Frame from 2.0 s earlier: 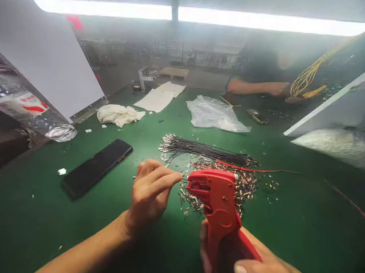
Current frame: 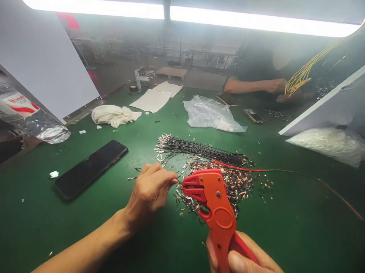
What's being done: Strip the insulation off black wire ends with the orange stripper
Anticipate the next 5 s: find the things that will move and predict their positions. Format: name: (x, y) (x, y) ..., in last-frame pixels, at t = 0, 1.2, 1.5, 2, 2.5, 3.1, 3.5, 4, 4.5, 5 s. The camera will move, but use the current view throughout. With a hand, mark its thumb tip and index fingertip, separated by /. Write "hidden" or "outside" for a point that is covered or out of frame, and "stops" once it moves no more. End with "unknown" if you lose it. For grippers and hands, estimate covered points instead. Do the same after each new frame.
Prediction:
orange wire stripper: hidden (223, 213) (233, 203) (221, 207) (219, 211) (222, 197) (219, 203) (227, 200) (190, 183) (137, 136)
thin black wire: (177, 180) (178, 177) (174, 172) (124, 161) (127, 162) (177, 175) (177, 175) (141, 170) stops
left hand: (172, 177)/(177, 181) (174, 180)/(179, 179) (168, 174)/(175, 173) (156, 171)/(172, 173) (157, 171)/(174, 175) (163, 172)/(176, 175) (165, 172)/(175, 174) (187, 196)/(191, 185) (217, 256)/(221, 201) (151, 166)/(158, 154)

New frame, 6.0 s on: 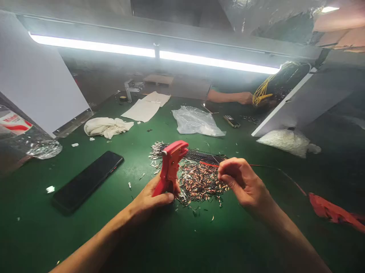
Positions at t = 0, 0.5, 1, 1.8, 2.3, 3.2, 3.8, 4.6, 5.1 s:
orange wire stripper: (169, 169) (174, 178) (188, 188) (188, 190) (188, 191) (191, 194) (190, 195) (191, 189) (192, 192)
thin black wire: (217, 162) (226, 167) (244, 176) (227, 184) (225, 177) (232, 181) (233, 185) (233, 181) (227, 180)
left hand: (171, 199)/(177, 185) (173, 209)/(184, 188) (182, 214)/(198, 209) (181, 213)/(196, 208) (181, 213)/(197, 209) (184, 218)/(200, 213) (185, 218)/(195, 217) (186, 210)/(179, 221) (189, 219)/(193, 224)
right hand: (222, 176)/(220, 170) (233, 173)/(226, 171) (244, 179)/(241, 180) (230, 184)/(226, 189) (231, 184)/(221, 181) (231, 191)/(225, 182) (233, 191)/(226, 188) (229, 186)/(225, 183) (227, 186)/(221, 184)

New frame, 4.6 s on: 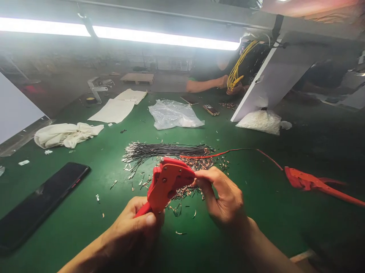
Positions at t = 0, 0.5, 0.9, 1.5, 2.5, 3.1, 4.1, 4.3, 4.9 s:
orange wire stripper: (163, 190) (161, 194) (160, 191) (161, 194) (159, 196) (159, 191) (158, 191) (159, 191) (162, 194)
left hand: (151, 219)/(150, 230) (151, 230)/(164, 231) (152, 225)/(160, 231) (151, 227)/(167, 221) (155, 224)/(159, 235) (153, 218)/(149, 241) (153, 224)/(165, 230) (153, 226)/(165, 237) (155, 232)/(168, 238)
right hand: (200, 179)/(194, 177) (199, 179)/(192, 179) (204, 180)/(194, 179) (205, 177)/(196, 177) (202, 182)/(204, 179) (203, 183)/(205, 180) (203, 177)/(201, 169) (200, 179)/(199, 171) (201, 178)/(201, 167)

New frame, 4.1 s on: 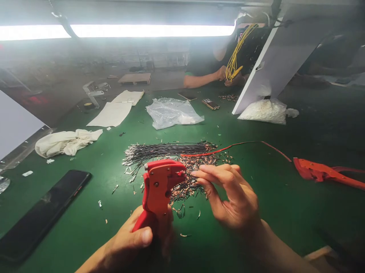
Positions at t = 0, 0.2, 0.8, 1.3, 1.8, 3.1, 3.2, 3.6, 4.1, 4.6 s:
orange wire stripper: (157, 196) (158, 195) (161, 199) (162, 200) (161, 197) (161, 191) (163, 192) (165, 194) (158, 196) (149, 190)
thin black wire: (190, 176) (189, 178) (192, 179) (194, 181) (194, 182) (193, 172) (198, 168) (206, 161) (198, 159) (196, 159)
left hand: (152, 232)/(167, 236) (152, 235)/(167, 243) (154, 242)/(170, 245) (152, 236)/(167, 240) (152, 227)/(163, 235) (159, 220)/(154, 243) (160, 222)/(155, 242) (161, 233)/(155, 247) (157, 243)/(167, 240) (150, 227)/(165, 216)
right hand: (203, 178)/(200, 170) (200, 180)/(197, 173) (201, 179)/(199, 168) (198, 183)/(196, 171) (200, 183)/(198, 172) (208, 173)/(194, 176) (214, 170)/(198, 173) (220, 160)/(208, 166) (206, 165)/(199, 165) (203, 162)/(199, 161)

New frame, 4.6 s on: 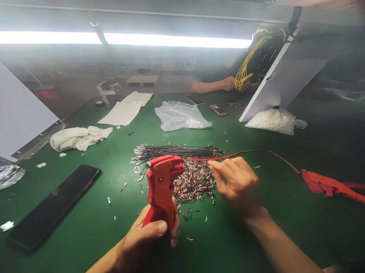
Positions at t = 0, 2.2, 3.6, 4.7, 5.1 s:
orange wire stripper: (162, 190) (159, 191) (224, 166) (256, 144) (270, 142)
left hand: (163, 225)/(176, 217) (164, 224)/(173, 217) (176, 185)/(177, 180) (226, 162)/(223, 155) (201, 151)/(204, 151)
right hand: (214, 166)/(209, 165) (203, 266)/(191, 251) (226, 165)/(211, 157) (258, 158)/(241, 139) (272, 152)/(258, 134)

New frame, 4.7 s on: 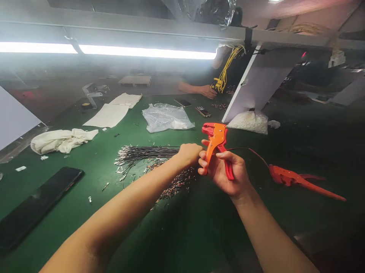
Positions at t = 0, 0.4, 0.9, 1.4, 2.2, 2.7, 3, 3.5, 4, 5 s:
orange wire stripper: (217, 144) (229, 141) (232, 142) (233, 141) (195, 156) (179, 166) (176, 171) (183, 165) (184, 171) (179, 174)
thin black wire: hidden hidden hidden (195, 156) (158, 140) (135, 155) (134, 163) (165, 161) (161, 160) (132, 166)
left hand: (203, 161)/(201, 154) (180, 151)/(183, 151) (195, 170)/(195, 174) (189, 153)/(190, 154) (149, 130)/(144, 132) (129, 154)/(128, 155) (130, 165)/(126, 173) (162, 176)/(167, 163) (157, 177)/(165, 172) (124, 174)/(131, 174)
right hand: (218, 155)/(207, 140) (230, 151)/(221, 135) (232, 149)/(224, 136) (230, 153)/(220, 134) (195, 180)/(184, 161) (186, 195)/(167, 178) (185, 201)/(164, 187) (191, 190)/(173, 177) (193, 201)/(169, 187) (183, 190)/(166, 185)

